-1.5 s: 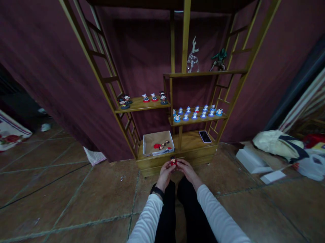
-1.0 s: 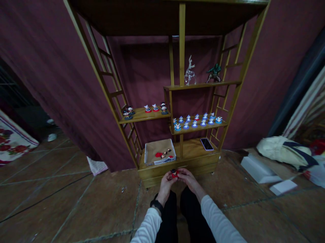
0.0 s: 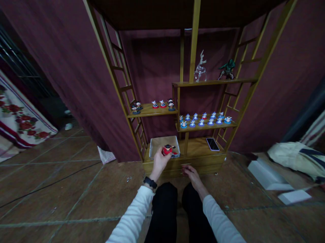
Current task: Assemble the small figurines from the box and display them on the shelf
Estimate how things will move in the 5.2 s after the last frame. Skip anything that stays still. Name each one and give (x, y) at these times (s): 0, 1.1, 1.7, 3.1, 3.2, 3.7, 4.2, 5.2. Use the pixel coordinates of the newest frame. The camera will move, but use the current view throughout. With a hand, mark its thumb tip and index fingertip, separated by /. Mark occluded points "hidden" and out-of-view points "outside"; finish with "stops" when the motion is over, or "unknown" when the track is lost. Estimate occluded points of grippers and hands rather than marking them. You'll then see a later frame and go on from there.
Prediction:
black-haired figurine on red base: (167, 150) (178, 169) (179, 167) (181, 169) (180, 169) stops
left hand: (171, 154)/(168, 150) (181, 174)/(179, 167) (180, 171)/(181, 168) (180, 170)/(179, 168) (179, 170)/(179, 167) (180, 171)/(179, 167) (178, 169)/(178, 170) (176, 169)/(175, 168)

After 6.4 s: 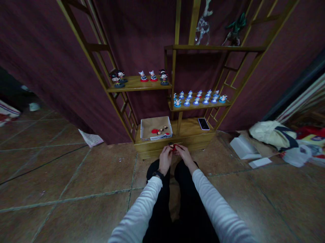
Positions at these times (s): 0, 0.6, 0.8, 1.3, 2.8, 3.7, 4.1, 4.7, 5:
black-haired figurine on red base: (173, 147) (174, 149) (173, 148) (174, 148) (171, 147) (159, 126) (148, 74) (151, 81) (152, 80)
left hand: (172, 152)/(174, 151) (173, 150)/(172, 146) (175, 152)/(174, 147) (173, 152)/(173, 145) (174, 152)/(172, 146) (162, 129)/(159, 127) (154, 79)/(149, 76) (156, 87)/(150, 86) (156, 87)/(151, 85)

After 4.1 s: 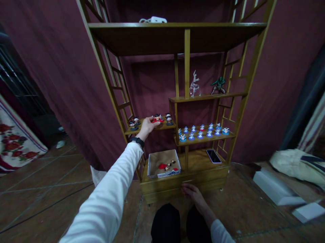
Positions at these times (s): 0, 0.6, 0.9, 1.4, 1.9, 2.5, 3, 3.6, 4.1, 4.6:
small red figurine base piece: (175, 170) (175, 170) (175, 170) (175, 170) (175, 170) (175, 170) (175, 170) (175, 170) (174, 168) (167, 165)
left hand: (162, 123)/(158, 121) (164, 128)/(159, 126) (164, 127)/(160, 126) (165, 128)/(161, 127) (164, 128)/(160, 127) (165, 128)/(161, 127) (156, 136)/(155, 129) (158, 162)/(157, 160) (156, 160)/(155, 158) (166, 161)/(167, 162)
right hand: (185, 188)/(183, 186) (186, 187)/(185, 186) (186, 187)/(185, 186) (186, 187)/(185, 186) (186, 186)/(185, 186) (186, 187)/(185, 186) (186, 187)/(185, 186) (179, 169)/(176, 168) (175, 167)/(173, 167) (170, 164)/(168, 163)

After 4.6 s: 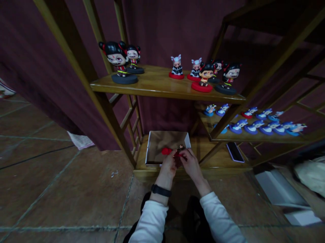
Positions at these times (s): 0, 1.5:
small red figurine base piece: (177, 158) (147, 147)
left hand: (177, 151)/(178, 153) (149, 147)/(147, 144)
right hand: (182, 157)/(179, 155) (166, 146)/(163, 146)

